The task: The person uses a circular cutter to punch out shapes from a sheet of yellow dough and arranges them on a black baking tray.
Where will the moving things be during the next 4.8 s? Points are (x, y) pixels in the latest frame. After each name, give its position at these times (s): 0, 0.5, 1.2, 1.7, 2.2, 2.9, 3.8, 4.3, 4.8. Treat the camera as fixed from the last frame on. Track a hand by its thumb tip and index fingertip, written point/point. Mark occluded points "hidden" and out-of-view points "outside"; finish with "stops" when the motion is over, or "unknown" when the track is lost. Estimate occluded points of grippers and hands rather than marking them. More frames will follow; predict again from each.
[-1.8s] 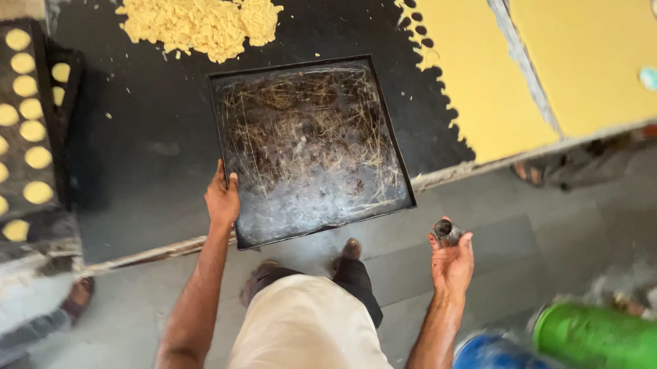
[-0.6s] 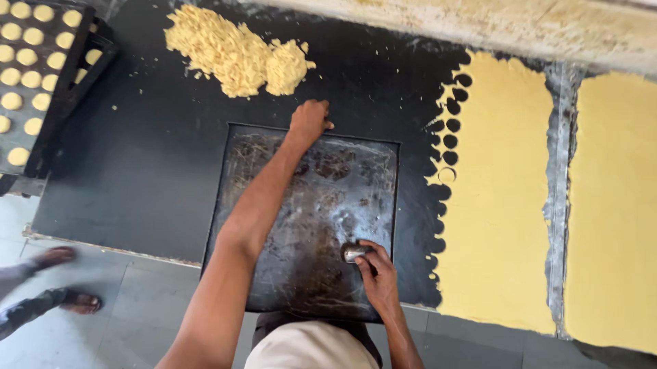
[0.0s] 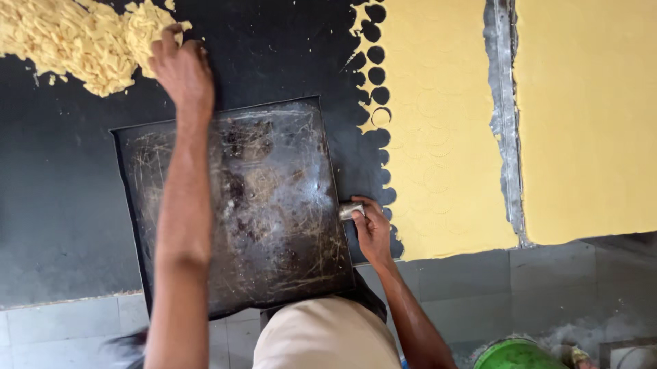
black baking tray: (234, 208) (234, 208) (234, 208) (234, 208) (234, 208) (235, 177) (261, 183) (262, 182) (245, 185)
round metal cutter: (351, 210) (354, 196) (357, 166) (360, 168) (373, 163) (343, 167) (388, 182) (468, 223) (439, 219)
small dough scrap: (185, 26) (183, 8) (183, 8) (183, 8) (183, 8) (183, 8) (183, 8) hidden hidden
star-shaped dough scrap: (366, 126) (376, 110) (313, 0) (313, 0) (313, 0) (313, 0) (313, 0) hidden hidden
yellow dough disc: (381, 117) (381, 117) (387, 62) (310, 76) (320, 102) stops
left hand: (195, 49)/(191, 38) (371, 139)/(385, 88) (390, 80)/(382, 59) (320, 68)/(312, 61) (261, 126)/(246, 107) (166, 219)/(157, 205) (184, 224)/(175, 209) (193, 235)/(184, 218) (205, 235)/(189, 216)
right hand: (353, 206)/(353, 209) (356, 199)/(361, 205) (358, 165)/(362, 172) (365, 164)/(361, 164) (382, 166)/(371, 167) (350, 168)/(343, 167) (394, 181)/(387, 178) (469, 235)/(469, 233) (447, 230)/(442, 223)

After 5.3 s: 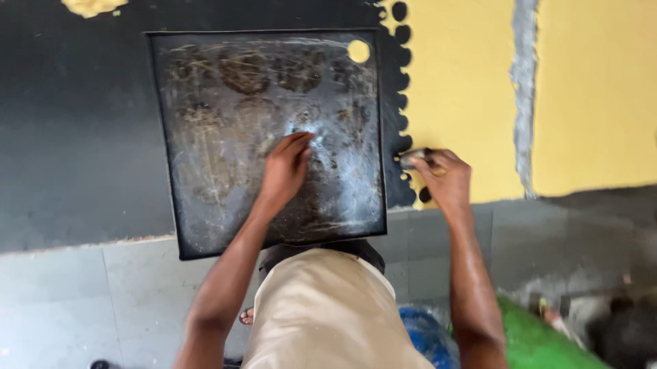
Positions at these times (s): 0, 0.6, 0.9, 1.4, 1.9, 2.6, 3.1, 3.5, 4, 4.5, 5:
round metal cutter: (414, 159) (417, 136) (424, 179) (417, 175) (387, 113) (404, 160) (352, 123) (408, 149) (388, 148) (408, 125) (402, 118)
yellow dough disc: hidden (339, 91) (338, 79) (330, 82) stops
yellow dough disc: hidden hidden hidden hidden (335, 117) (344, 107) (329, 107) stops
yellow dough disc: hidden hidden hidden hidden hidden hidden (328, 133) (334, 137) (318, 141) stops
left hand: (305, 148)/(309, 135) (339, 98)/(340, 70) (343, 92)/(338, 63) (327, 110)/(326, 96) (327, 125)/(332, 99) (335, 122)/(330, 102) (324, 143)/(331, 119) (337, 147)/(334, 121) (303, 160)/(305, 144) (307, 166)/(314, 151) (306, 167)/(312, 153)
right hand: (412, 159)/(425, 155) (424, 135)/(427, 137) (428, 192)/(423, 186) (415, 174)/(426, 167) (391, 106)/(394, 106) (403, 164)/(403, 159) (354, 126)/(363, 120) (413, 161)/(406, 155) (378, 154)/(395, 144) (413, 140)/(409, 133) (398, 123)/(411, 116)

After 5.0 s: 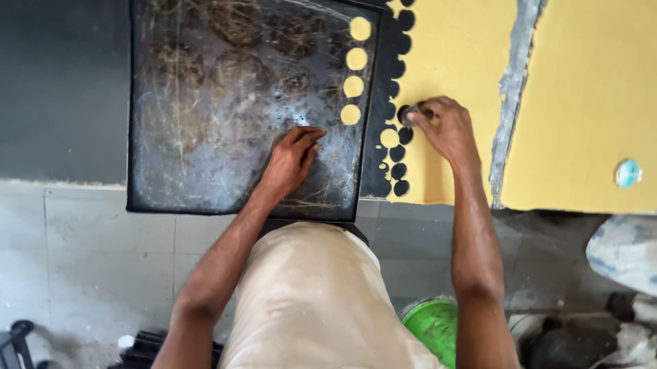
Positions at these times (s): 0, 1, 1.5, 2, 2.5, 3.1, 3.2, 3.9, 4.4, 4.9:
black baking tray: (249, 103) (249, 103) (249, 103) (228, 109) (227, 73) (228, 90) stops
round metal cutter: (413, 115) (411, 102) (335, 163) (416, 111) (401, 78) (348, 173) (404, 145) (422, 80) (346, 5) (439, 81)
yellow dough disc: hidden (339, 153) (335, 131) stops
yellow dough disc: hidden hidden (298, 189) (310, 160) stops
left hand: (315, 143)/(323, 131) (341, 165)/(340, 133) (307, 173)/(318, 156) (232, 234)/(255, 220) (260, 187)/(269, 167) (309, 189)/(322, 168) (313, 197)/(326, 175) (291, 165)/(297, 147) (319, 36)/(323, 15) (327, 33)/outside
right hand: (409, 119)/(421, 115) (409, 98)/(410, 92) (335, 170)/(347, 165) (419, 118)/(416, 112) (403, 85)/(398, 82) (350, 173)/(358, 170) (424, 138)/(418, 145) (419, 81)/(419, 78) (351, 9)/(371, 10) (444, 91)/(438, 84)

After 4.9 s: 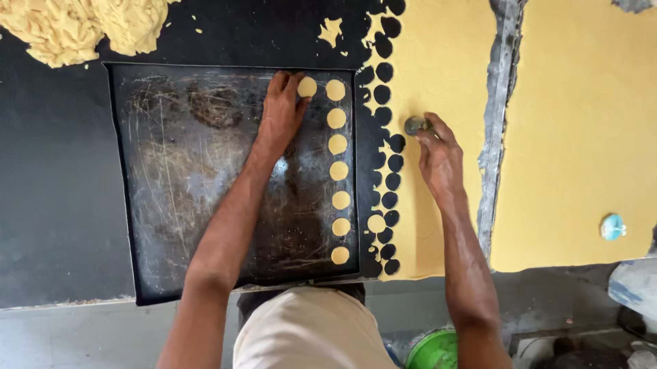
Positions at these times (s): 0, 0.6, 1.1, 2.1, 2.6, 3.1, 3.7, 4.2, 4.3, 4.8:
round metal cutter: (417, 126) (354, 98) (414, 83) (350, 86) (405, 47) (316, 136) (410, 43) (384, 29) (361, 71) (345, 104)
yellow dough disc: (307, 87) (291, 58) stops
yellow dough disc: hidden hidden (297, 102) (294, 82) stops
yellow dough disc: hidden hidden hidden hidden hidden hidden (301, 158) (300, 138) stops
left hand: (306, 95)/(302, 69) (275, 98)/(279, 75) (301, 112)/(295, 84) (290, 133)/(285, 105) (298, 130)/(293, 110) (272, 151)/(277, 126) (302, 171)/(299, 143) (279, 175)/(274, 158) (271, 173)/(270, 153) (292, 186)/(283, 157)
right hand: (423, 135)/(417, 129) (336, 108)/(355, 92) (420, 90)/(416, 85) (357, 80)/(367, 74) (409, 42)/(404, 49) (306, 146)/(327, 131) (419, 39)/(410, 48) (386, 27)/(394, 21) (360, 72)/(381, 63) (356, 117)/(355, 108)

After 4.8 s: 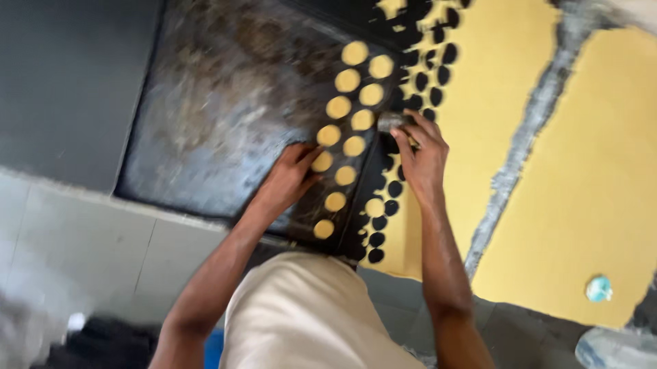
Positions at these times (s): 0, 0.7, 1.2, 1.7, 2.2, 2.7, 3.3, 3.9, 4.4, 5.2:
round metal cutter: (393, 122) (490, 50) (324, 169) (472, 81) (499, 36) (315, 207) (431, 115) (496, 22) (383, 37) (508, 35)
yellow dough disc: (321, 161) (340, 157) stops
yellow dough disc: hidden hidden (312, 178) (332, 183) stops
yellow dough disc: hidden hidden hidden hidden hidden hidden (311, 215) (325, 208) stops
left hand: (319, 176)/(322, 147) (313, 175)/(315, 159) (291, 178)/(307, 158) (311, 193)/(313, 173) (306, 191)/(308, 174) (290, 201)/(307, 183) (305, 229)/(317, 203) (308, 189)/(313, 170) (321, 47)/(325, 26) (355, 73)/(352, 45)
right hand: (399, 137)/(400, 129) (494, 46)/(502, 43) (321, 180)/(336, 173) (480, 87)/(469, 82) (508, 27)/(513, 22) (307, 219)/(322, 205) (437, 125)/(436, 122) (500, 13)/(501, 15) (376, 48)/(399, 35) (509, 44)/(503, 43)

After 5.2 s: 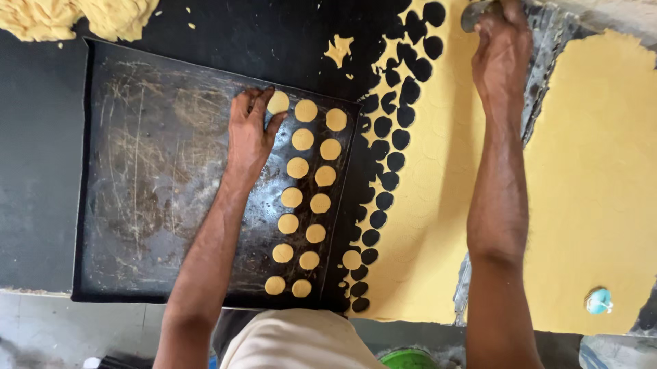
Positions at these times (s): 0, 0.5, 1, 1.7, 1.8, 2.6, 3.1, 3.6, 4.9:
round metal cutter: (475, 15) (404, 42) (359, 71) outside outside (374, 88) outside (342, 97) (400, 246)
yellow dough disc: (277, 101) (285, 68) (285, 68) (285, 68) (285, 68) (285, 68) (285, 68) (285, 68) hidden
yellow dough disc: hidden hidden (268, 119) (279, 103) stops
yellow dough disc: hidden hidden hidden hidden hidden (258, 141) (272, 130) stops
left hand: (288, 110)/(274, 82) (258, 106)/(256, 85) (273, 131)/(261, 99) (285, 123)/(277, 100) (276, 127)/(269, 104) (261, 152)/(257, 126) (270, 145)/(266, 125) (229, 151)/(234, 132) (256, 208)/(258, 189)
right hand: (478, 26)/(470, 26) (403, 51)/(423, 60) (368, 81)/(373, 76) outside outside (376, 94)/(376, 89) outside (341, 107)/(363, 106) (403, 255)/(398, 248)

